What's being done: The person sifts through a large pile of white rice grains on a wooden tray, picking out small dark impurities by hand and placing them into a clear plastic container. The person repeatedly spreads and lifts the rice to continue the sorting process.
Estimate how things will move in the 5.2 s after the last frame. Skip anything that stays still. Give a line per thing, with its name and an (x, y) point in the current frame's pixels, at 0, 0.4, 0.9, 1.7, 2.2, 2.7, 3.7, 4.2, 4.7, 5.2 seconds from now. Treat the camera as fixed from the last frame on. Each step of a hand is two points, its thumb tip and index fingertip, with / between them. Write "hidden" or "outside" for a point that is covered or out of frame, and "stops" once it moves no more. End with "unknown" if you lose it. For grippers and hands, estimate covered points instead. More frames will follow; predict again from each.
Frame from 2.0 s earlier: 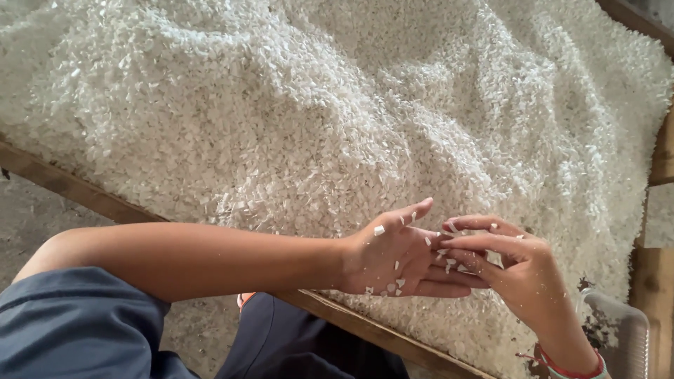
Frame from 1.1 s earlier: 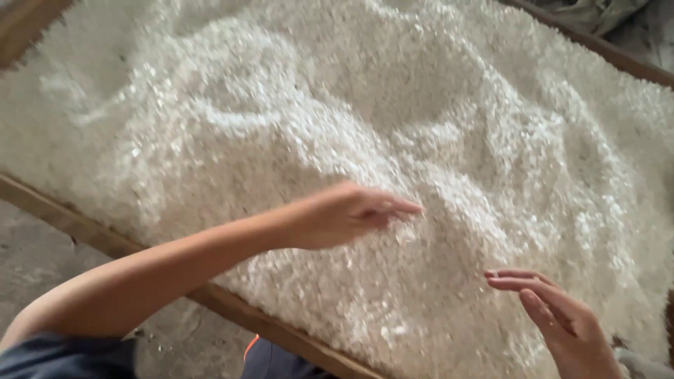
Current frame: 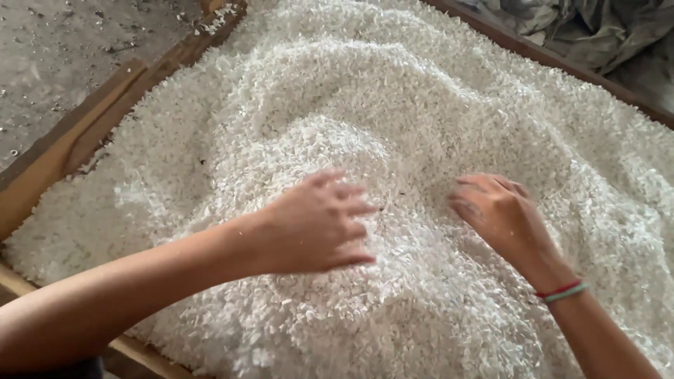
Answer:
pile of white rice grains: (369, 179) (354, 177) stops
pinch of grains with dark impurity: hidden hidden hidden (422, 191) (350, 281) (345, 285) (444, 370) hidden hidden hidden
left hand: (377, 265)/(361, 246) (370, 227)/(370, 225) (367, 228)/(369, 225) (354, 178)/(380, 189) (345, 236)/(388, 249) (349, 240)/(383, 248) (462, 323)/(494, 369) (445, 263)/(456, 274) (449, 246)/(446, 230) (383, 293)/(366, 256)
right hand: (451, 209)/(453, 197) (399, 202)/(399, 177) (398, 207)/(400, 187) (418, 200)/(415, 191) (361, 278)/(337, 273) (371, 296)/(349, 283) outside outside outside outside

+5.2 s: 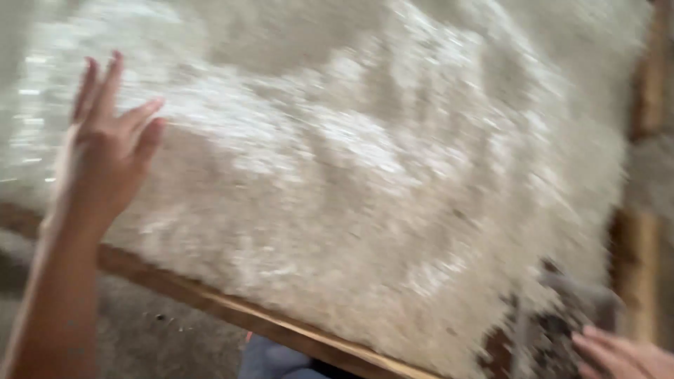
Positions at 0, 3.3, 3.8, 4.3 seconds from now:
left hand: (155, 119)/(158, 101) (93, 29)/(99, 27) (554, 377)/(556, 375) (490, 327)/(493, 325)

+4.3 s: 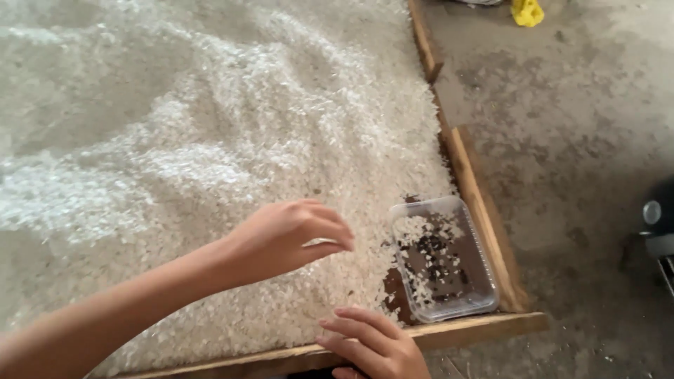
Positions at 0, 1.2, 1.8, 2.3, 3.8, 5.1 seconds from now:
pile of white rice grains: (200, 147) (200, 147) (184, 161) (172, 158) outside (51, 115)
left hand: (346, 248)/(354, 246) outside outside/(4, 274) (30, 259)/(50, 256) (59, 263)/(63, 267) (63, 261)/(76, 257)
right hand: (331, 370)/(320, 336) (353, 44)/(361, 36) (318, 54)/(322, 64) (106, 120)/(114, 112) (227, 121)/(239, 118) (100, 102)/(113, 113)

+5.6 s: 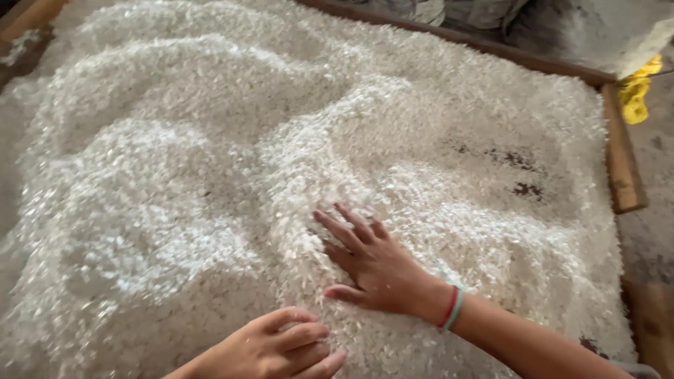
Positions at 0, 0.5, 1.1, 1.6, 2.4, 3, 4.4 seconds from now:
pile of white rice grains: (305, 184) (289, 202) (303, 191) (308, 184) (296, 263) (291, 304) (230, 318)
left hand: (328, 356)/(339, 355) (327, 349)/(333, 353) (326, 376)/(340, 366) (327, 370)/(339, 357) outside (284, 294)/(289, 307) (210, 235)/(216, 250)
right hand: (324, 296)/(326, 251) (376, 330)/(376, 296) (288, 222)/(263, 208) (392, 131)/(380, 117) (513, 305)/(485, 263) outside outside

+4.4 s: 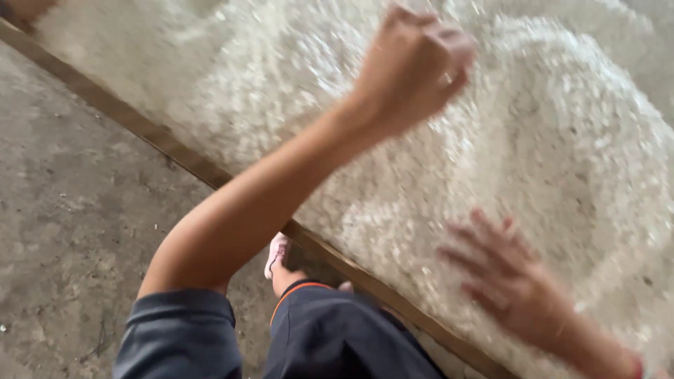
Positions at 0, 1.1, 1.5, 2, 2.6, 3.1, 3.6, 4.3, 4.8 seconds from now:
pile of white rice grains: (421, 147) (350, 96) (327, 41) (372, 85) (360, 75) (363, 45) (383, 8) stops
handful of white rice grains: hidden hidden hidden hidden hidden hidden (413, 162) (406, 173) (406, 161)
left hand: (456, 48)/(450, 68) (298, 6)/(295, 5) (314, 71)/(323, 83) (356, 186)/(395, 153) (354, 158)/(382, 127) (367, 116)/(386, 98) (368, 87)/(385, 72) (365, 101)/(385, 83) (363, 97)/(382, 80)
right hand: (465, 279)/(442, 244) (458, 41)/(456, 29) (457, 114)/(448, 76) (450, 175)/(449, 152) (437, 143)/(429, 135) (411, 99)/(371, 111) (458, 138)/(406, 142) (429, 157)/(399, 155) (460, 127)/(398, 134)

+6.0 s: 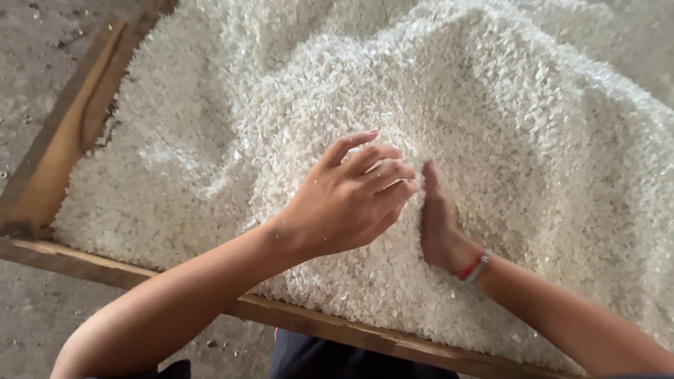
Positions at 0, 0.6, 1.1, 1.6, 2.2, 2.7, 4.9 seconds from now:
handful of white rice grains: hidden (444, 230) (472, 250) (460, 269) (487, 221) hidden hidden
left hand: (405, 198)/(411, 187) (407, 202)/(415, 192) (425, 251)/(458, 233) (428, 308)/(474, 253) (416, 221)/(422, 174) (395, 167)/(394, 139) (367, 116)/(372, 118)
right hand: (431, 164)/(392, 174) (501, 183)/(420, 192) (539, 203)/(460, 206) (508, 234)/(487, 224) (526, 194)/(472, 181) (392, 296)/(359, 268) (409, 328)/(378, 328)

